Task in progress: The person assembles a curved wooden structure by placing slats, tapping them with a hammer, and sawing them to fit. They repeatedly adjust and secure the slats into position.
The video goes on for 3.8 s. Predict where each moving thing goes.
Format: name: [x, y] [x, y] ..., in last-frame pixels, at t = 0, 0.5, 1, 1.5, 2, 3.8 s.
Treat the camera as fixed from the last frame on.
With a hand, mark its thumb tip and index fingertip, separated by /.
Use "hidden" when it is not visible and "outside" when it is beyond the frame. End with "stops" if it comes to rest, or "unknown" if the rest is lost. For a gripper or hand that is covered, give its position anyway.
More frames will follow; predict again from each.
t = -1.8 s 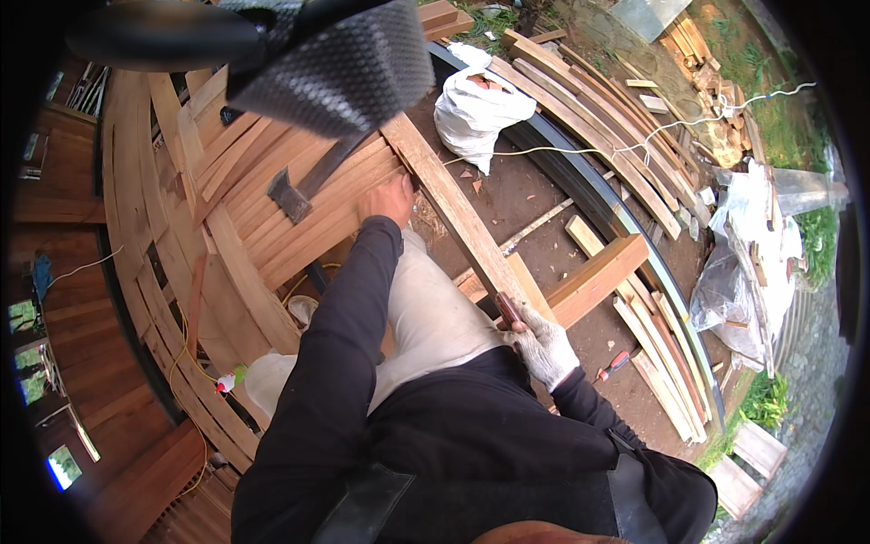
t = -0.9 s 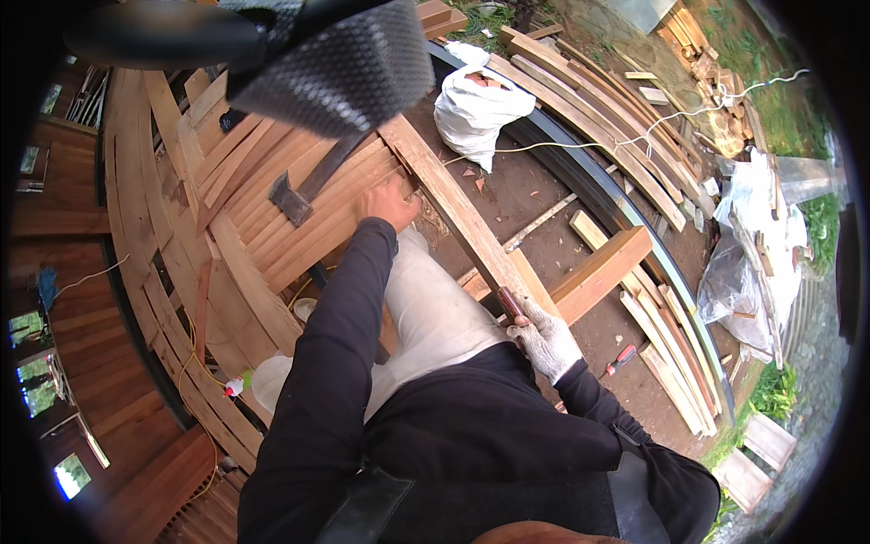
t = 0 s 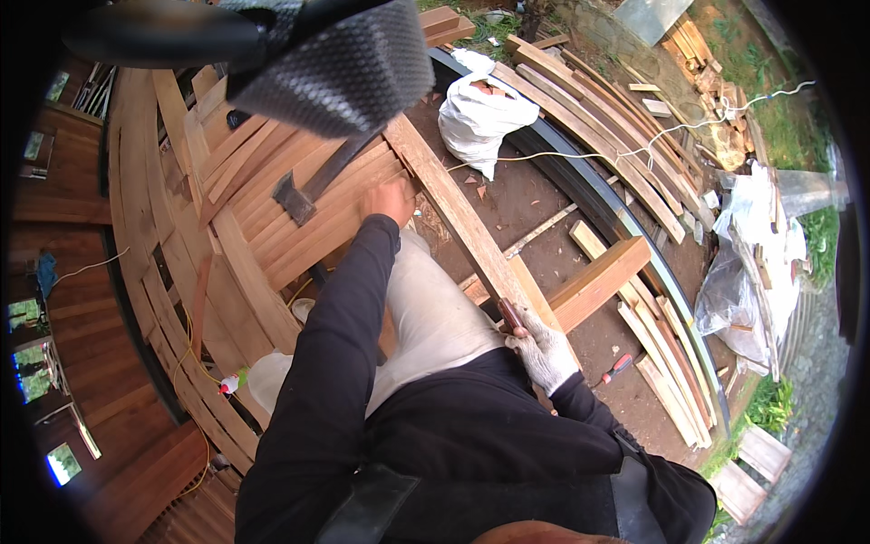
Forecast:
hand saw with brown handle: [469, 253] [468, 250] [456, 234] [471, 256] [455, 233] [456, 238]

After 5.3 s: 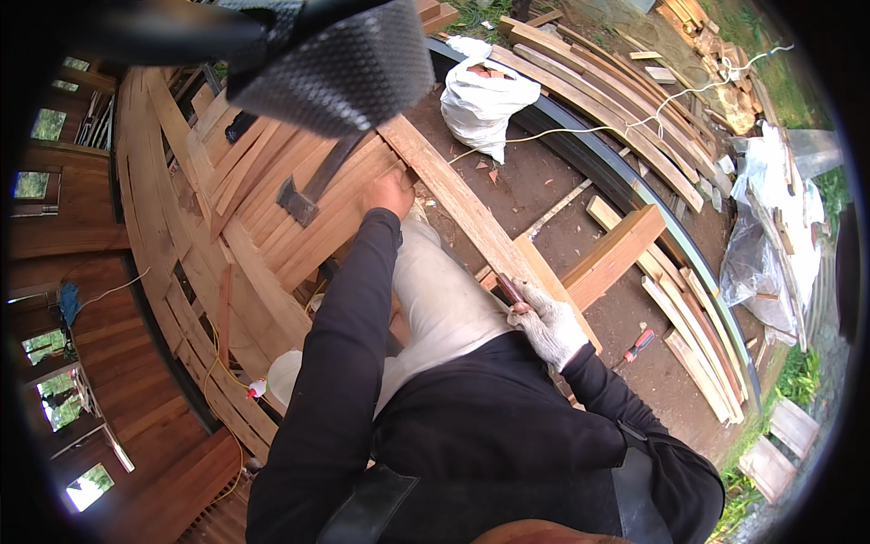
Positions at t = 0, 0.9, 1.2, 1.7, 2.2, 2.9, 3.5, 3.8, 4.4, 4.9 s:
hand saw with brown handle: [462, 231] [462, 236] [457, 225] [487, 178] [490, 225] [482, 216] [475, 213] stops
thin wooden slat: [343, 237] [343, 237] [343, 237] [343, 237] [346, 233] [352, 240] [356, 240] [361, 239] [363, 238] [355, 236]
left hand: [410, 186]/[399, 183] [399, 180]/[393, 176] [398, 180]/[394, 176] [403, 191]/[393, 179] [397, 206]/[389, 184] [404, 214]/[397, 196] [398, 218]/[373, 186] [398, 217]/[374, 185] [398, 215]/[372, 183] [381, 231]/[361, 202]
right hand: [516, 315]/[515, 287] [518, 316]/[516, 290] [517, 309]/[516, 281] [531, 288]/[541, 248] [528, 311]/[533, 280] [515, 289]/[517, 256] [404, 185]/[402, 196] [405, 186]/[402, 196] [408, 180]/[400, 195] [394, 208]/[400, 202]

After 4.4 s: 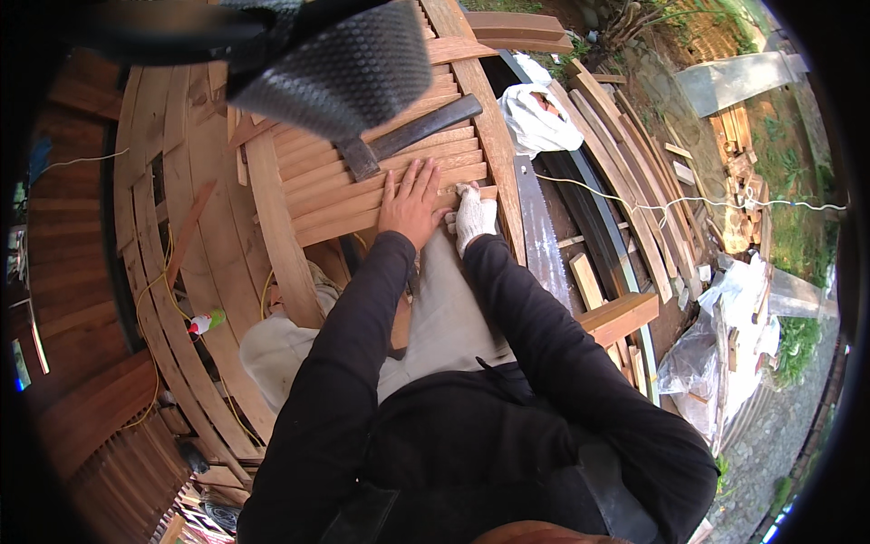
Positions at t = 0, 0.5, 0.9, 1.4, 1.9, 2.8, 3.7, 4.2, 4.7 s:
hatchet with dark handle: [402, 137] [402, 137] [398, 132] [441, 280] [493, 299] [508, 266] [504, 271] [511, 251] [520, 250]
left hand: [446, 209]/[437, 166] [422, 217]/[417, 179] [370, 262]/[360, 239] [422, 299]/[424, 274] [418, 251]/[409, 215] [417, 198]/[422, 171] [413, 200]/[420, 172] [417, 200]/[430, 169] [417, 195]/[430, 168]
right hand: [471, 179]/[454, 189] [449, 201]/[455, 197] [407, 133]/[393, 125] [457, 266]/[445, 257] [479, 314]/[474, 301] [498, 283]/[492, 271] [492, 274]/[487, 258] [491, 266]/[482, 239] [494, 259]/[497, 243]

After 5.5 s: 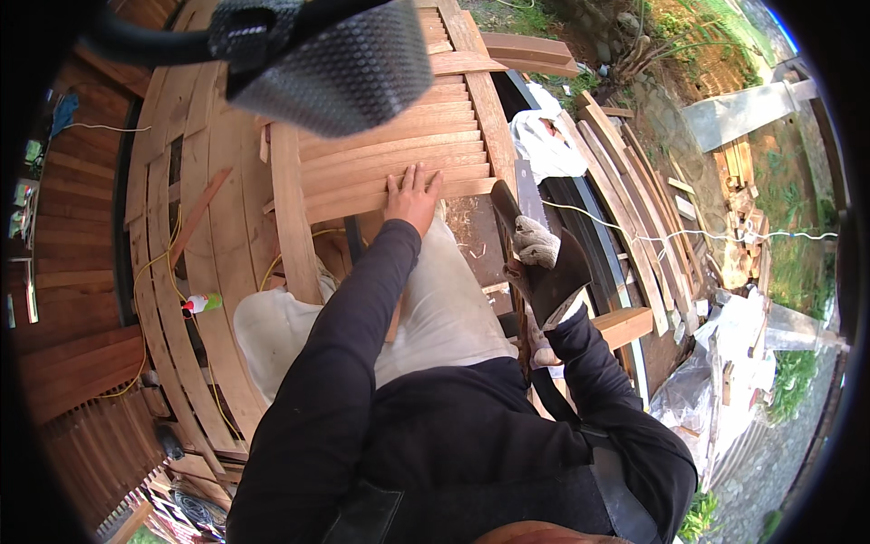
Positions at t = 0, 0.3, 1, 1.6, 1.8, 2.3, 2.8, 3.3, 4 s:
hatchet with dark handle: [534, 252] [534, 229] [490, 249] [486, 237] [489, 232] [490, 234] [478, 235] [481, 228] [493, 260]
right hand: [509, 257]/[519, 237] [510, 234]/[517, 201] [491, 245]/[478, 218] [481, 248]/[478, 219] [485, 234]/[477, 212] [485, 233]/[480, 208] [476, 234]/[469, 210] [473, 230]/[470, 204] [470, 259]/[473, 247]

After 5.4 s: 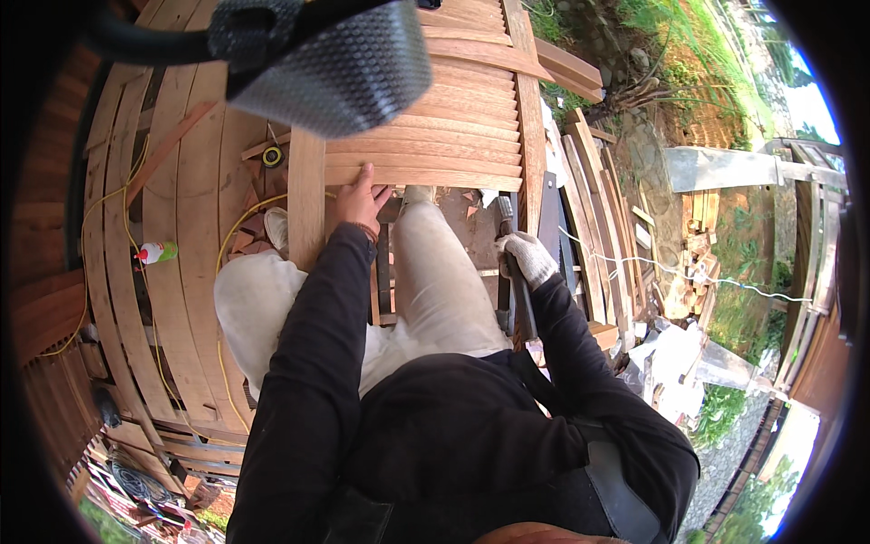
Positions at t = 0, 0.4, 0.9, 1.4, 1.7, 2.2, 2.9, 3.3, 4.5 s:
hand saw with brown handle: [548, 228] [548, 228] [548, 228] [548, 228] [548, 228] [548, 228] [548, 228] [548, 228] [538, 271]
hatchet with dark handle: [515, 265] [552, 222] [558, 218] [478, 117] [461, 111] stops
thin wooden slat: [423, 177] [422, 175] [423, 174] [418, 175] [407, 178] [417, 183] [420, 195] [422, 190] [412, 179]
left hand: [368, 161]/[370, 167] [369, 160]/[373, 167] [371, 162]/[375, 167] [369, 165]/[370, 168] [349, 160]/[356, 168] [341, 164]/[350, 169] [346, 172]/[354, 177] [350, 172]/[357, 178] [315, 206]/[265, 184]
right hand: [501, 239]/[498, 247] [543, 203]/[544, 199] [542, 195]/[544, 194] [472, 130]/[463, 102] [461, 130]/[461, 106] [415, 166]/[408, 172] [418, 176]/[414, 179] [422, 178]/[415, 181] [532, 256]/[542, 252]

